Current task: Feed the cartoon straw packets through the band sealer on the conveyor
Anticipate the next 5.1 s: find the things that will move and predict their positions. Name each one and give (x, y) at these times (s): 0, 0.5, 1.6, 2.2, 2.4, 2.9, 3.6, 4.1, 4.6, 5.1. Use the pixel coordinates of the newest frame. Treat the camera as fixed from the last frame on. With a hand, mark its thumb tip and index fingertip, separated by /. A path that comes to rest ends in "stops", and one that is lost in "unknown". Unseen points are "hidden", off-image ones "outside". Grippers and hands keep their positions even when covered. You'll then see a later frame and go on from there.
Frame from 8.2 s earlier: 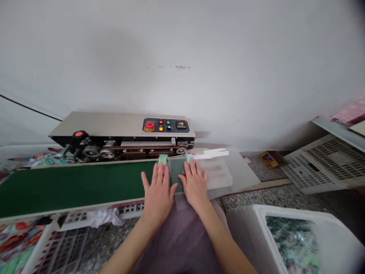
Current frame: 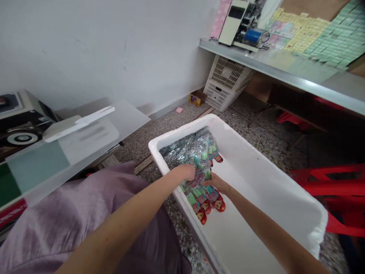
stack of cartoon straw packets: (204, 185) (202, 181) (215, 162) (173, 141) (93, 143) outside outside (14, 158) (92, 133) (75, 138)
left hand: (194, 182)/(192, 177) (195, 172)/(192, 168) unknown
right hand: (202, 185)/(199, 175) (197, 185)/(196, 175) (213, 154)/(213, 149) (169, 132)/(173, 123) (85, 128)/(101, 116) outside/(8, 250) outside outside/(38, 128) (83, 121)/(107, 107) (62, 126)/(72, 106)

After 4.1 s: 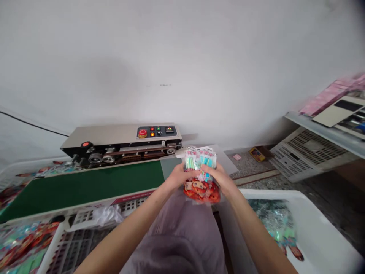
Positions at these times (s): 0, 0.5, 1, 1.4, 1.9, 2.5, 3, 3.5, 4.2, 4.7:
stack of cartoon straw packets: (201, 175) (206, 164) (199, 164) stops
red-haired cartoon straw packet: hidden hidden hidden hidden (180, 167) (156, 169) (107, 176) (107, 176) hidden hidden
red-haired cartoon straw packet: hidden hidden hidden hidden hidden hidden (176, 169) (160, 170) (94, 179) (94, 179)
red-haired cartoon straw packet: hidden hidden hidden hidden hidden hidden hidden hidden (179, 168) (156, 169)
left hand: (202, 172)/(197, 167) (200, 160)/(193, 159) (184, 164)/(187, 156) (184, 165)/(187, 158) (185, 171)/(187, 161) (176, 168)/(179, 159) (179, 172)/(183, 162) (174, 168)/(173, 160) (182, 171)/(182, 161) (171, 168)/(170, 159)
right hand: (202, 166)/(201, 158) (204, 155)/(214, 148) (195, 153)/(202, 143) (196, 166)/(195, 157) (192, 166)/(193, 155) (183, 165)/(183, 157) (191, 166)/(190, 158) (183, 166)/(186, 158) (190, 166)/(187, 158) (181, 163)/(182, 155)

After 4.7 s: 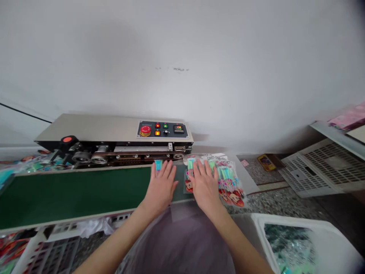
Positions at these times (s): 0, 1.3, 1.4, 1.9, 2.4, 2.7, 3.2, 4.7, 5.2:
stack of cartoon straw packets: (218, 181) (220, 182) (220, 181) (219, 181) (218, 180) (217, 180) (219, 181) (225, 179) (229, 179)
red-haired cartoon straw packet: hidden (188, 180) (187, 180) (188, 180) (186, 179) (168, 180) (107, 184) hidden hidden
red-haired cartoon straw packet: hidden hidden hidden hidden hidden hidden (188, 178) (105, 186) hidden
left hand: (179, 179)/(178, 167) (185, 184)/(188, 171) (184, 184)/(188, 172) (183, 186)/(187, 173) (184, 182)/(188, 170) (172, 179)/(174, 167) (190, 183)/(192, 170) (209, 194)/(208, 177) (196, 196)/(203, 183)
right hand: (192, 174)/(194, 163) (193, 179)/(192, 168) (193, 180)/(191, 169) (197, 179)/(193, 172) (193, 181)/(192, 171) (187, 181)/(187, 170) (196, 178)/(193, 168) (217, 179)/(219, 169) (199, 165)/(197, 166)

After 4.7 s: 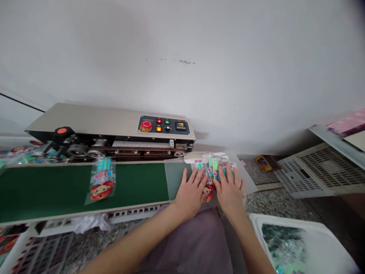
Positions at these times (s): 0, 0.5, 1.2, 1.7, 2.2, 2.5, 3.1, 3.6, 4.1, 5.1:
red-haired cartoon straw packet: (204, 182) (200, 184) (195, 193) (192, 176) (191, 176) (185, 175) (120, 179) (120, 179) hidden hidden
red-haired cartoon straw packet: hidden hidden hidden hidden hidden hidden (194, 177) (191, 177) (169, 175) (23, 180)
left hand: (210, 193)/(209, 176) (197, 195)/(204, 181) (203, 176)/(201, 179) (197, 185)/(200, 173) (199, 184)/(197, 169) (191, 183)/(191, 169) (195, 180)/(194, 166) (193, 180)/(194, 167) (174, 174)/(176, 163) (185, 180)/(188, 168)
right hand: (218, 178)/(221, 168) (201, 163)/(199, 164) (205, 173)/(198, 164) (205, 156)/(200, 151) (220, 178)/(225, 168) (196, 169)/(205, 159) (202, 178)/(202, 167) (199, 178)/(199, 167) (189, 177)/(190, 166) (195, 178)/(192, 168)

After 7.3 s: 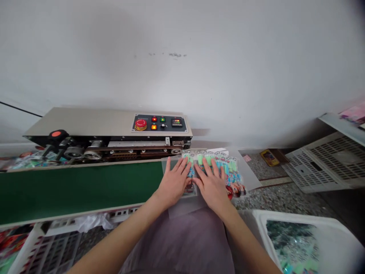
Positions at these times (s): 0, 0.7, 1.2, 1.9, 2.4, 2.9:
blue cartoon straw packet: (188, 174) (132, 177) (132, 177) hidden hidden hidden
blue cartoon straw packet: hidden (187, 173) (162, 175) (70, 182) (70, 182) hidden
blue cartoon straw packet: hidden hidden hidden (186, 172) (147, 176) (147, 176)
left hand: (191, 177)/(192, 164) (192, 182)/(195, 168) (182, 174)/(180, 161) (188, 179)/(192, 169) (194, 179)/(196, 168) (196, 181)/(197, 166)
right hand: (195, 177)/(195, 165) (205, 173)/(206, 161) (196, 172)/(198, 159) (206, 175)/(208, 164) stops

